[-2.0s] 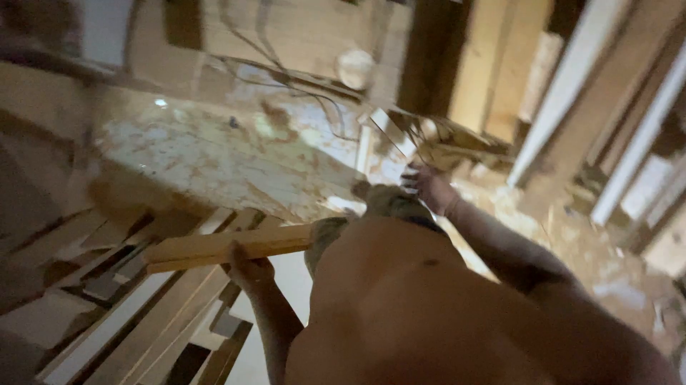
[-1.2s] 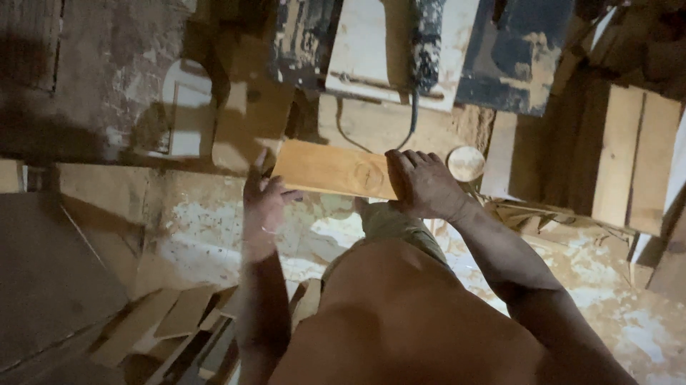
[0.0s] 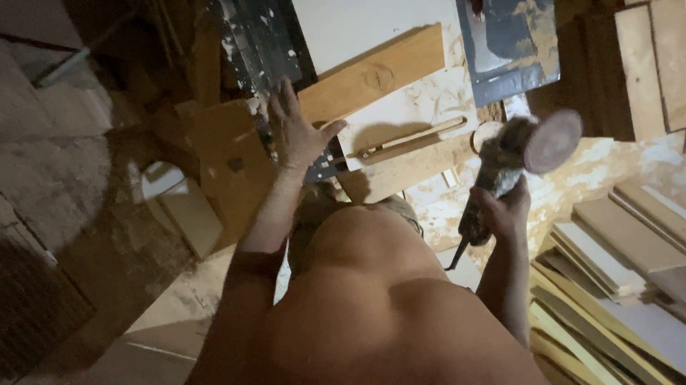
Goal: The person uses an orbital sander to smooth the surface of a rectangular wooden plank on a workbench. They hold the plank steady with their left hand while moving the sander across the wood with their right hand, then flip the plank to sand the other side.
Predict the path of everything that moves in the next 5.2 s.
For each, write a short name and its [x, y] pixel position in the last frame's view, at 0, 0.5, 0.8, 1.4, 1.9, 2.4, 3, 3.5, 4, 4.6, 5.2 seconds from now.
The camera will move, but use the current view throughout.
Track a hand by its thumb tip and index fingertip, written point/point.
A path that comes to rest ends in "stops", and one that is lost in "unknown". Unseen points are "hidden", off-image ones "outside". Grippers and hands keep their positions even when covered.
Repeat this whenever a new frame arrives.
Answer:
wooden plank with a knot: [371, 75] [363, 36] [375, 36] [363, 42] [363, 42] [363, 42] [364, 35] [365, 35] [359, 36] [359, 38] [365, 33]
plain wooden plank: [375, 95] [375, 95] [375, 95] [375, 95] [375, 95] [375, 95] [367, 80] [365, 81] [366, 82] [370, 82] [372, 79]
corded sander with red disc: [507, 166] [502, 206] [499, 190] [523, 105] [512, 109] [496, 99] [423, 95] [410, 90] [406, 72] [402, 33] [432, 83]
left hand: [348, 116]/[281, 75] [337, 80]/[319, 36] [340, 76]/[328, 23] [476, 203]/[478, 162] [462, 197]/[447, 172] [430, 187]/[441, 152] [336, 119]/[324, 46] [334, 120]/[323, 45] [334, 119]/[324, 45] [319, 101]/[316, 47] [340, 118]/[313, 43]
right hand: [476, 192]/[503, 173] [472, 225]/[494, 210] [473, 210]/[495, 192] [485, 129]/[513, 107] [522, 111]/[502, 91] [483, 105]/[493, 93] [410, 122]/[446, 89] [397, 119]/[428, 93] [394, 102]/[427, 68] [390, 66]/[422, 34] [416, 112]/[452, 83]

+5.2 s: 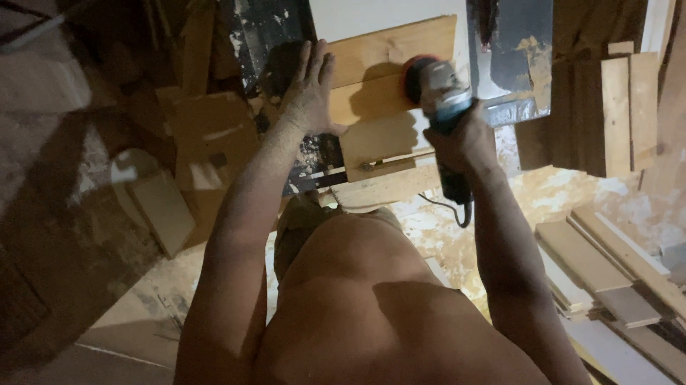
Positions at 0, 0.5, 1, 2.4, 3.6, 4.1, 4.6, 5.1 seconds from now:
wooden plank with a knot: [384, 50] [385, 49] [372, 55] [388, 53] [326, 7] [368, 62] [382, 101] [382, 99]
plain wooden plank: [384, 95] [386, 92] [377, 97] [386, 95] [376, 29] [400, 29] [385, 61] [383, 59]
corded sander with red disc: [448, 109] [470, 94] [421, 49] [449, 126] [528, 211] [505, 213] [440, 144] [439, 134]
left hand: [349, 130]/[331, 53] [347, 129]/[330, 52] [333, 118]/[330, 56] [350, 129]/[327, 47] [395, 51]/[331, 25] [325, 65]/outside [349, 129]/[364, 65] [359, 131]/[364, 60]
right hand: [428, 134]/[465, 110] [449, 116]/[486, 96] [401, 81]/[441, 52] [429, 149]/[465, 125] [514, 218]/[541, 211] [486, 220]/[515, 213] [421, 162]/[468, 138] [418, 151]/[455, 135]

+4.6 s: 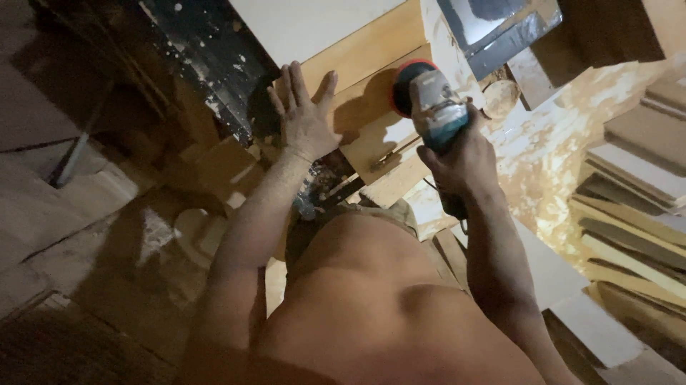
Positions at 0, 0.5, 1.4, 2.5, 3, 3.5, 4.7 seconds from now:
corded sander with red disc: [439, 123] [435, 111] [441, 64] [439, 74] [460, 84] [444, 123] [428, 117]
left hand: [346, 138]/[334, 72] [356, 137]/[332, 68] [355, 135]/[333, 69] [354, 136]/[331, 66] [361, 134]/[325, 67] [356, 133]/[325, 67] [335, 152]/[308, 74]
right hand: [426, 149]/[468, 104] [419, 137]/[453, 104] [417, 92]/[461, 56] [420, 101]/[457, 63] [442, 108]/[482, 75] [429, 150]/[461, 113] [416, 143]/[447, 106]

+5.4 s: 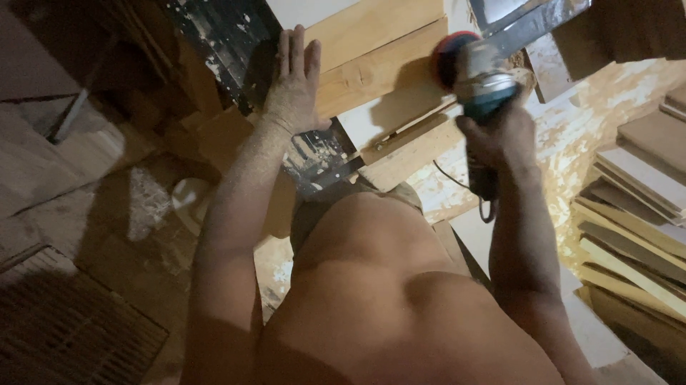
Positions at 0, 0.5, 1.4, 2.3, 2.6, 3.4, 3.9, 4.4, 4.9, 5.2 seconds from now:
wooden plank with a knot: [377, 70] [379, 68] outside outside outside [368, 39] [369, 38] [367, 40] stops
plain wooden plank: [367, 27] [369, 18] [360, 32] [386, 61] [384, 63] [383, 83] stops
corded sander with red disc: [483, 98] [520, 167] [514, 188] [508, 176] [503, 175] [437, 114] [449, 94] [426, 86] [445, 56] [426, 58]
left hand: [331, 123]/[317, 41] [337, 132]/[324, 34] [280, 17]/[253, 30] [319, 78]/[310, 73] [340, 31]/outside [361, 123]/[335, 46] [358, 126]/[335, 47] [358, 124]/[335, 46] [352, 125]/[333, 47] [337, 100]/[333, 44]
right hand: [463, 118]/[501, 104] [500, 173]/[535, 158] [494, 196]/[528, 181] [486, 189]/[523, 169] [482, 186]/[519, 168] [421, 139]/[459, 93] [432, 119]/[468, 84] [413, 113]/[446, 72] [427, 85]/[465, 50] [411, 91]/[444, 49]

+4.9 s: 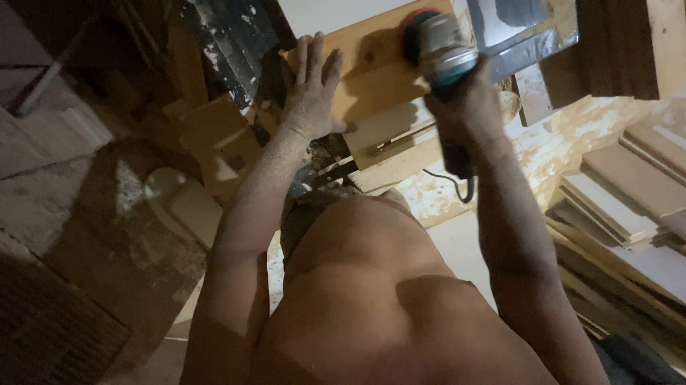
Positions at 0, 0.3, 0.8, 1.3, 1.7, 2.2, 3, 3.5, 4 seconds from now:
corded sander with red disc: [450, 73] [432, 72] [439, 55] [396, 60] [447, 80] [413, 116] [495, 116] [396, 117] [391, 63]
left hand: [349, 129]/[339, 50] [336, 103]/[341, 46] [340, 113]/[338, 45] [315, 101]/[328, 78] [352, 119]/[323, 43] [331, 98]/[327, 45] [360, 130]/[327, 46] [321, 99]/[324, 45] [323, 68]/[333, 40]
right hand: [430, 98]/[470, 69] [415, 102]/[449, 66] [420, 82]/[461, 46] [385, 91]/[415, 55] [428, 104]/[465, 72] [399, 142]/[430, 106] [473, 132]/[518, 107] [392, 144]/[414, 109] [382, 94]/[408, 56]

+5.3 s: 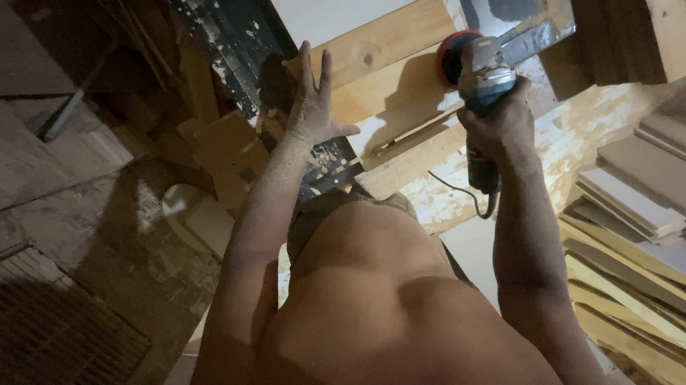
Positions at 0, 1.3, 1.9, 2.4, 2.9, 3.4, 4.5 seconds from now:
wooden plank with a knot: [373, 48] [321, 23] [342, 64] [384, 95] stops
plain wooden plank: [386, 89] [366, 9] [370, 29] [374, 55] stops
corded sander with red disc: [486, 94] [515, 208] [506, 194] [451, 137] [465, 122] [452, 99] [460, 55]
left hand: [362, 132]/[323, 51] [341, 27]/[329, 55] [307, 77]/outside [372, 124]/[356, 48] [378, 124]/[355, 50] [372, 127]/[355, 48] [365, 124]/[355, 50]
right hand: [466, 111]/[505, 88] [500, 209]/[530, 204] [487, 205]/[526, 188] [434, 156]/[474, 121] [443, 141]/[485, 119] [434, 119]/[472, 88] [434, 78]/[480, 50]

